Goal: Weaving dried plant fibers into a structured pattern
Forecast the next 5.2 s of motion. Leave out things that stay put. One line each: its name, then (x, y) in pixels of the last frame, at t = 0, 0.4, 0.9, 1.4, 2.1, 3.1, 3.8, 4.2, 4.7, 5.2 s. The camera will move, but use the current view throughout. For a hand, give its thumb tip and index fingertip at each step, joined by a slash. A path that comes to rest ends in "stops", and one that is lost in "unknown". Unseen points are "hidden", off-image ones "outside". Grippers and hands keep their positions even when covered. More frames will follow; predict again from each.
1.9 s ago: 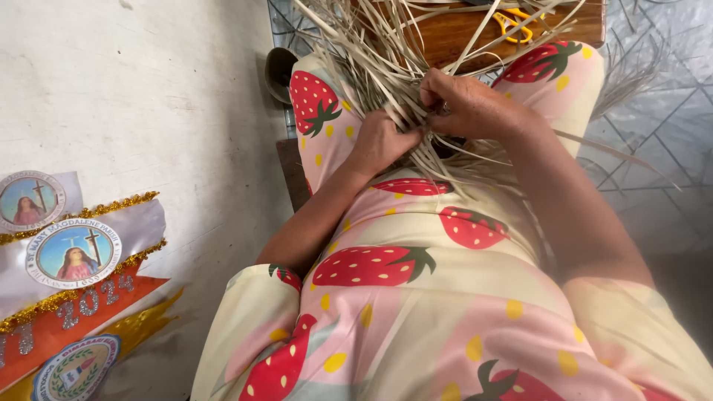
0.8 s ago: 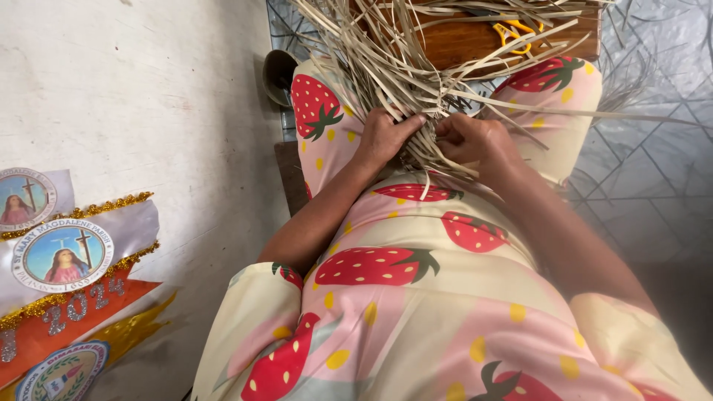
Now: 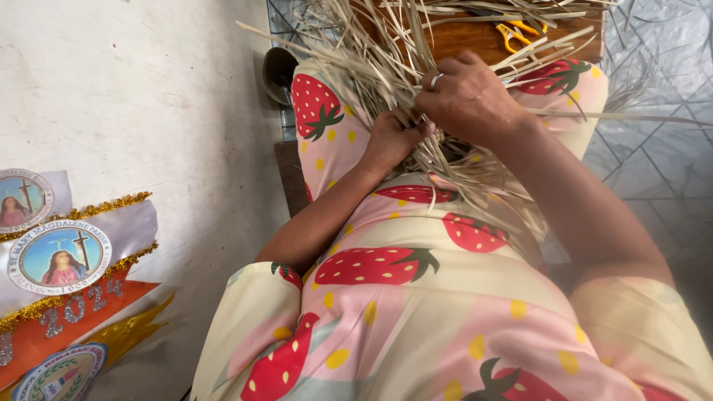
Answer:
left hand: (430, 125)/(405, 137) (425, 109)/(409, 137) (419, 118)/(408, 127) (417, 124)/(406, 126) (420, 122)/(412, 120) (424, 131)/(412, 126) (423, 124)/(406, 135) (428, 123)/(427, 135) (429, 134)/(425, 135) (416, 136)/(413, 135)
right hand: (431, 110)/(431, 109) (439, 118)/(432, 113) (425, 122)/(405, 81) (425, 118)/(409, 83) (426, 109)/(415, 103) (396, 98)/(403, 89) (402, 87)/(407, 81) (400, 90)/(404, 86) (401, 90)/(406, 87) (409, 80)/(412, 75)

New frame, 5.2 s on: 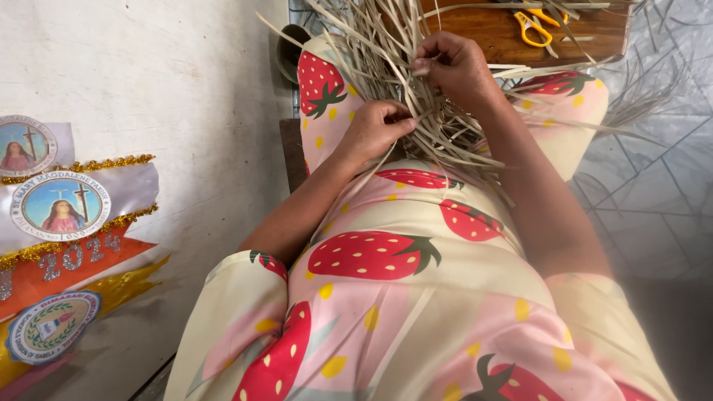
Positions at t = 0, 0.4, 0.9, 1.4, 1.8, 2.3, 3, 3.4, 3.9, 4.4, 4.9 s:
left hand: (416, 122)/(414, 122) (410, 122)/(420, 113) (421, 116)/(412, 123) (420, 112)/(420, 108) (424, 114)/(428, 102) (427, 113)/(430, 103) (428, 120)/(431, 109) (431, 119)/(435, 107) (428, 117)/(433, 106) (427, 107)/(423, 119) (426, 105)/(430, 110)
right hand: (413, 65)/(417, 59) (412, 64)/(418, 63) (416, 61)/(420, 58) (441, 89)/(441, 81) (436, 131)/(429, 130) (442, 129)/(431, 113) (446, 125)/(439, 124) (434, 113)/(430, 104) (431, 102)/(430, 100) (445, 123)/(443, 104) (441, 119)/(446, 125)

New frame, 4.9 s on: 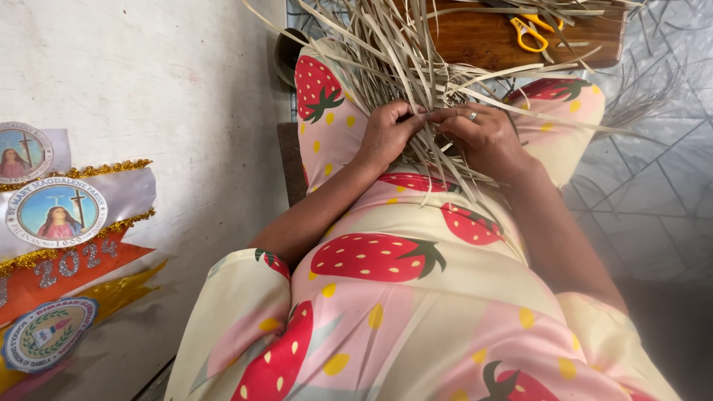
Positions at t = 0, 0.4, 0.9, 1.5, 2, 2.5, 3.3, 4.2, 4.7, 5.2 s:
left hand: (423, 111)/(426, 116) (430, 132)/(426, 127) (428, 115)/(428, 122) (418, 118)/(420, 122) (437, 131)/(432, 126) (423, 116)/(421, 124) (420, 124)/(420, 125) (429, 121)/(420, 120) (426, 129)/(416, 124) (434, 135)/(428, 123)
right hand: (437, 125)/(443, 131) (442, 106)/(425, 105) (446, 129)/(446, 129) (445, 136)/(448, 135) (434, 105)/(433, 102) (438, 105)/(437, 96) (436, 132)/(442, 123) (434, 137)/(437, 132) (433, 142)/(434, 138) (439, 118)/(436, 121)

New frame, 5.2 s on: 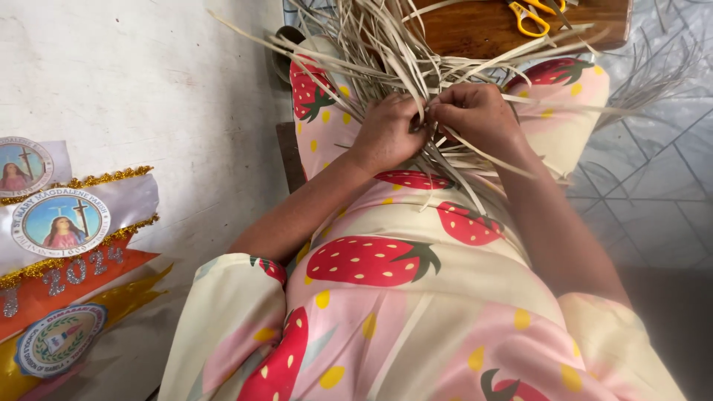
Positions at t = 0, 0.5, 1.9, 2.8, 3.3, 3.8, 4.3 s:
partly woven bundle of dried plant strips: (429, 105) (424, 103) (405, 95) (411, 92) (415, 94) (419, 93) (424, 84)
left hand: (431, 128)/(424, 116) (417, 100)/(416, 114) (401, 109)/(376, 112) (402, 81)/(402, 105) (416, 105)/(420, 104) (418, 95)/(419, 102) (410, 61)/(398, 96)
right hand: (435, 110)/(432, 113) (427, 103)/(426, 88) (411, 79)/(402, 73) (427, 114)/(420, 109) (421, 78)/(424, 68) (421, 53)/(441, 45) (436, 116)/(440, 115)

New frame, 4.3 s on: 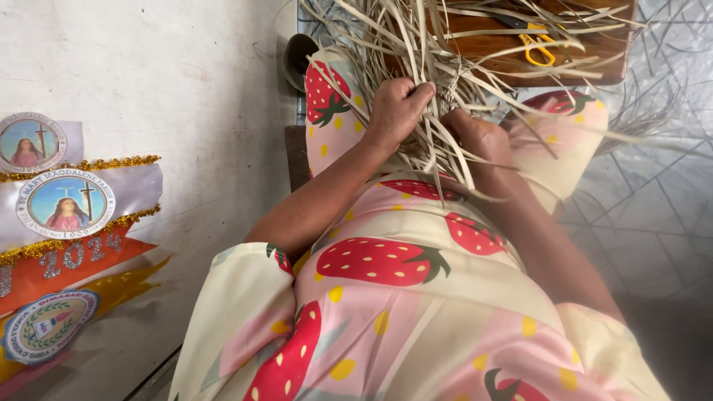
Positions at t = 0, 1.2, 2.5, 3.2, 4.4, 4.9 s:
left hand: (429, 79)/(415, 110) (448, 108)/(456, 93) (439, 115)/(439, 109) (435, 114)/(438, 108) (435, 114)/(441, 108) (432, 116)/(426, 111)
right hand: (446, 133)/(450, 133) (444, 90)/(456, 75) (442, 113)/(441, 101) (442, 117)/(442, 104) (460, 114)/(445, 96) (455, 116)/(448, 97)

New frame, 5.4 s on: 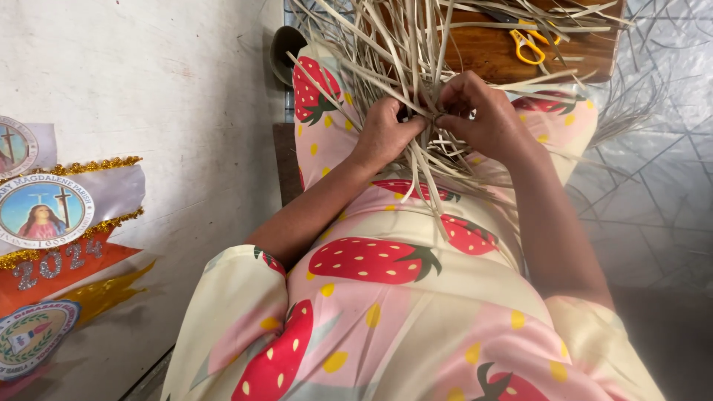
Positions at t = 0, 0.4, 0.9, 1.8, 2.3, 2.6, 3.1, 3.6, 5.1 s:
left hand: (428, 119)/(433, 108) (427, 118)/(427, 102) (430, 121)/(428, 109) (440, 129)/(436, 117) (436, 127)/(439, 117) (437, 126)/(436, 114) (432, 123)/(430, 104) (439, 121)/(430, 98) (433, 122)/(440, 116)
right hand: (443, 123)/(447, 103) (442, 119)/(448, 103) (513, 74)/(518, 74) (462, 114)/(448, 102) (473, 105)/(449, 99) (467, 122)/(447, 97) (444, 126)/(435, 107) (437, 129)/(444, 121) (448, 135)/(455, 127)

